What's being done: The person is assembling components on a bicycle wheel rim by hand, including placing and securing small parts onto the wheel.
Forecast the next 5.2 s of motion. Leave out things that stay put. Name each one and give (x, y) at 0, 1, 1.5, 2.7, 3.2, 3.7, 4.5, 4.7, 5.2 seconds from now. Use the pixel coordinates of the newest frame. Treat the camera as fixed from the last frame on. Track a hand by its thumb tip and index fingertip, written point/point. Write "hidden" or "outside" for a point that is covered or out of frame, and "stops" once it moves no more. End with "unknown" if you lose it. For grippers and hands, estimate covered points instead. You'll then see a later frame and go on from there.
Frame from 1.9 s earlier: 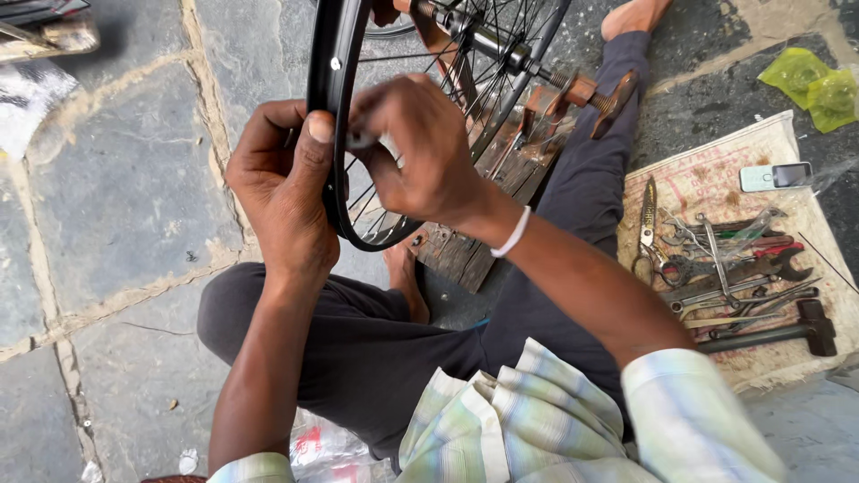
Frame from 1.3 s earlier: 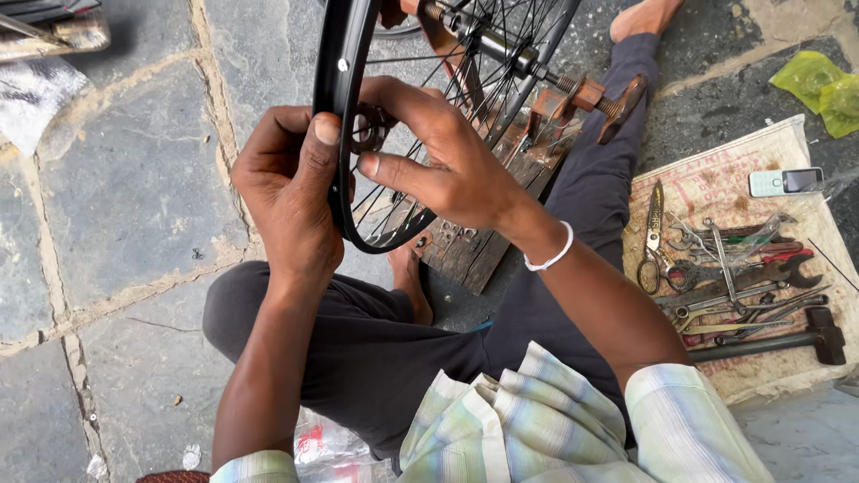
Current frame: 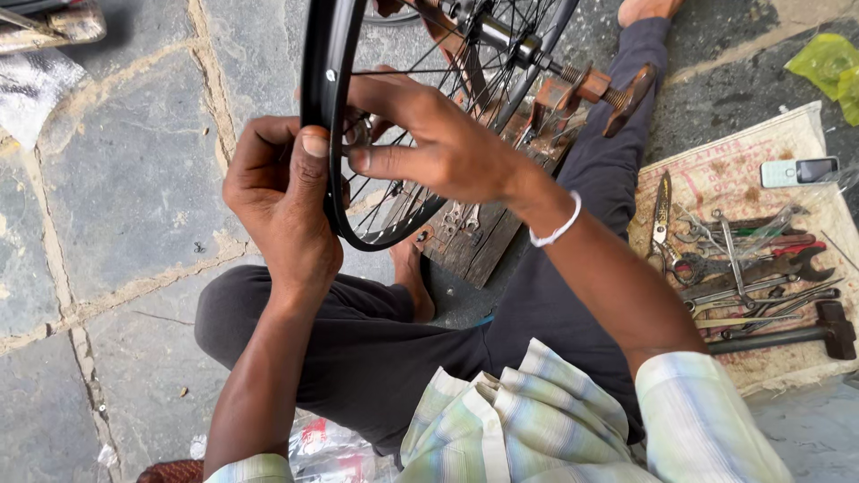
black spoked bicycle wheel: (454, 67) (432, 69) (444, 67) (442, 64) (429, 88) (417, 87) (413, 108) (413, 112) (415, 103)
round metal spoke wrench: (356, 131) (401, 103) (369, 116) (350, 127) (364, 130) (337, 137) (355, 123) (362, 126) (364, 103)
left hand: (311, 142)/(314, 143) (321, 129)/(330, 97) (325, 129)/(338, 137) (305, 130)/(306, 117) (319, 137)/(345, 134) (295, 144)/(311, 141) (311, 117)/(332, 127) (323, 117)/(339, 129) (334, 132)/(335, 116)
right hand: (351, 170)/(316, 127) (391, 115)/(406, 70) (363, 146)/(352, 119) (343, 124)/(352, 123) (361, 170)/(371, 140) (355, 138)/(353, 114) (353, 115)/(355, 94) (353, 135)/(358, 101) (367, 131)/(367, 117)

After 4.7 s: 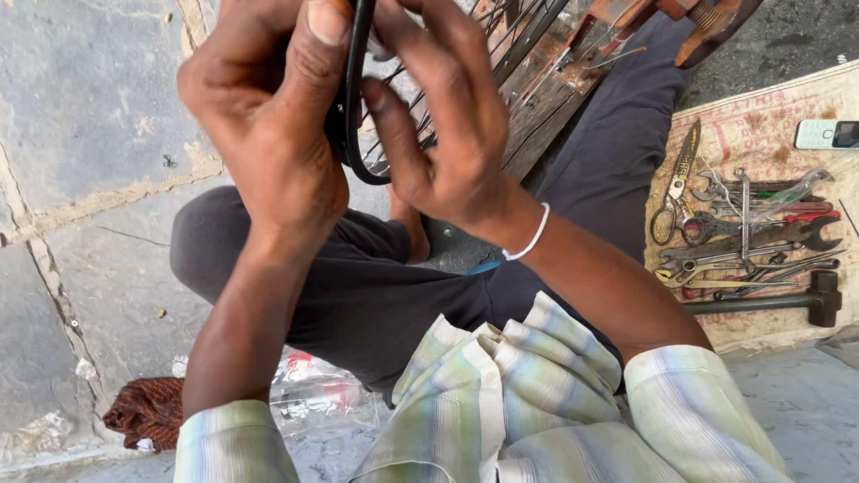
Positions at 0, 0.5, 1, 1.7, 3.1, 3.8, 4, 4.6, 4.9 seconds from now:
black spoked bicycle wheel: (456, 27) (459, 14) outside outside outside outside outside outside outside
round metal spoke wrench: (380, 40) (386, 4) (430, 12) (361, 40) (372, 38) (372, 7) (389, 13) (394, 31) (365, 39)
left hand: (327, 20)/(346, 41) (340, 46)/(340, 20) (320, 36)/(331, 17) (285, 26)/(310, 44) (321, 34)/outside (215, 27)/outside (312, 41)/outside (331, 33)/(335, 33) (315, 28)/(318, 25)
right hand: (365, 54)/outside (386, 50)/(389, 27) (421, 44)/outside (352, 43)/(376, 12) (360, 28)/(389, 9) (365, 67)/outside (370, 91)/outside (374, 66)/(364, 6) (354, 74)/(380, 21)

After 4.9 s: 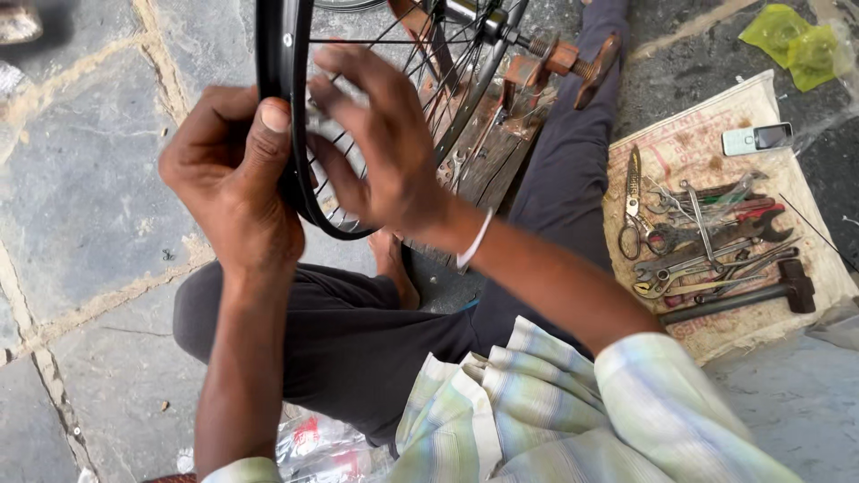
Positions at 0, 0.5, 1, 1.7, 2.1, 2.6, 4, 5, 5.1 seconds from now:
black spoked bicycle wheel: (409, 56) (425, 41) (414, 39) (417, 65) (410, 56) (411, 61) outside outside outside
round metal spoke wrench: (319, 105) (386, 62) (314, 110) (371, 109) (312, 86) (315, 99) (250, 137) (225, 136) (236, 132)
left hand: (278, 99)/(283, 98) (287, 94)/(312, 101) (265, 109)/(284, 112) (276, 118)/(274, 80) (266, 114)/(286, 118) (274, 119)/(288, 119) (181, 148)/(224, 159) (143, 152)/(201, 166) (137, 147)/(190, 150)
right hand: (315, 131)/(328, 91) (378, 91)/(384, 45) (324, 82)/(308, 85) (358, 122)/(377, 83) (336, 147)/(297, 73) (312, 145)/(302, 105) (229, 167)/(204, 99) (217, 177)/(194, 125) (225, 156)/(205, 107)

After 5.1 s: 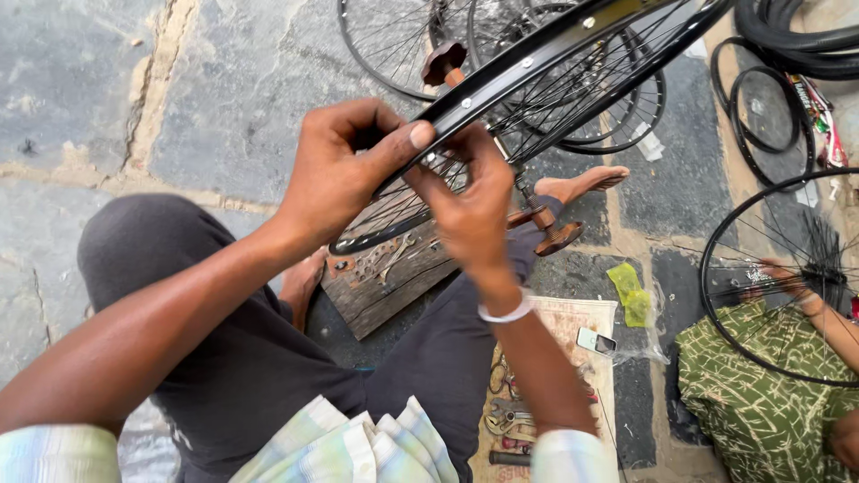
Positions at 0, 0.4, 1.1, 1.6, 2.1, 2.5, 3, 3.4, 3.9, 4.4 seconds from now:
black spoked bicycle wheel: (526, 110) (524, 122) (534, 132) (533, 135) (526, 176) (519, 178) (514, 185) (516, 194) (520, 192) (510, 185)
round metal spoke wrench: (440, 158) (450, 165) (476, 160) (461, 165) (467, 165) (483, 167) (445, 173) (441, 175) (463, 175) (452, 174)
left hand: (421, 132)/(413, 147) (449, 133)/(452, 143) (437, 130)/(437, 144) (448, 151)/(442, 136) (451, 158)/(455, 146) (441, 152)/(435, 145) (441, 150)/(427, 154) (456, 157)/(432, 173) (455, 167)/(444, 165) (440, 149)/(425, 163)
right hand: (420, 163)/(435, 134) (433, 175)/(449, 159) (463, 160)/(478, 139) (453, 189)/(464, 117) (440, 185)/(468, 167) (467, 179)/(488, 160) (445, 168)/(455, 173) (431, 202)/(449, 169) (454, 194)/(489, 157) (441, 181)/(472, 169)

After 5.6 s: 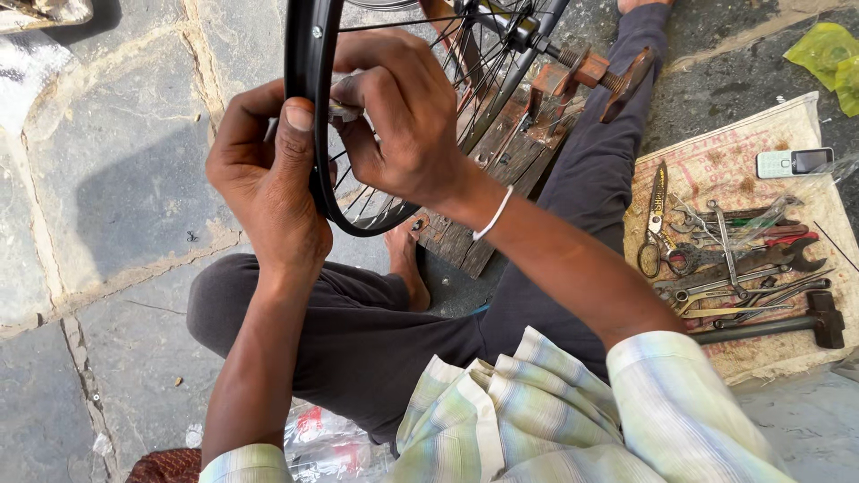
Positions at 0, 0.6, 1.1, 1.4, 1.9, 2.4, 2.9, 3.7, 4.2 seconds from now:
round metal spoke wrench: (345, 102) (406, 71) (352, 101) (339, 108) (366, 59) (348, 97) (347, 94) (419, 82) (360, 105)
left hand: (302, 113)/(308, 108) (311, 95)/(329, 103) (302, 108)/(315, 105) (294, 104)/(322, 117) (306, 101)/(317, 82) (305, 113)/(310, 96) (303, 92)/(324, 81) (294, 114)/(298, 64) (309, 118)/(323, 126)
right hand: (339, 100)/(346, 96) (401, 99)/(408, 54) (346, 101)/(350, 85) (331, 145)/(346, 97) (359, 108)/(364, 57) (333, 94)/(345, 88) (339, 109)/(356, 102) (407, 109)/(434, 69) (356, 140)/(327, 99)

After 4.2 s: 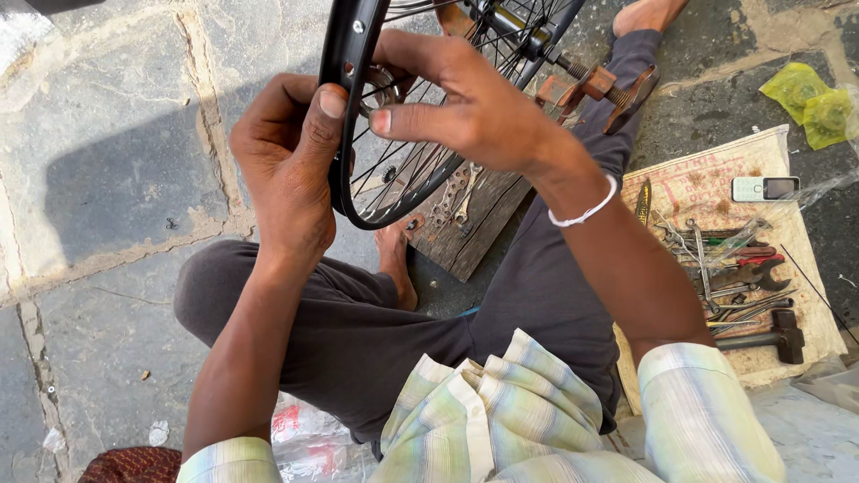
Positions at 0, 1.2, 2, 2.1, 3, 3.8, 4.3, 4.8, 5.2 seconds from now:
round metal spoke wrench: (381, 93) (382, 71) (395, 62) (426, 86) (365, 100) (363, 85) (377, 83) (380, 97) (357, 102)
left hand: (331, 101)/(341, 112) (325, 97)/(317, 74) (321, 95)/(318, 72) (309, 96)/(296, 57) (324, 90)/(347, 100) (324, 99)/(326, 80) (342, 91)/(354, 67) (314, 102)/(326, 98) (316, 110)/(326, 117)
right hand: (376, 128)/(348, 84) (376, 115)/(383, 72) (396, 87)/(400, 73) (414, 109)/(428, 80) (357, 131)/(371, 91) (362, 127)/(358, 71) (355, 119)/(366, 88) (389, 133)/(381, 85) (341, 120)/(347, 84)

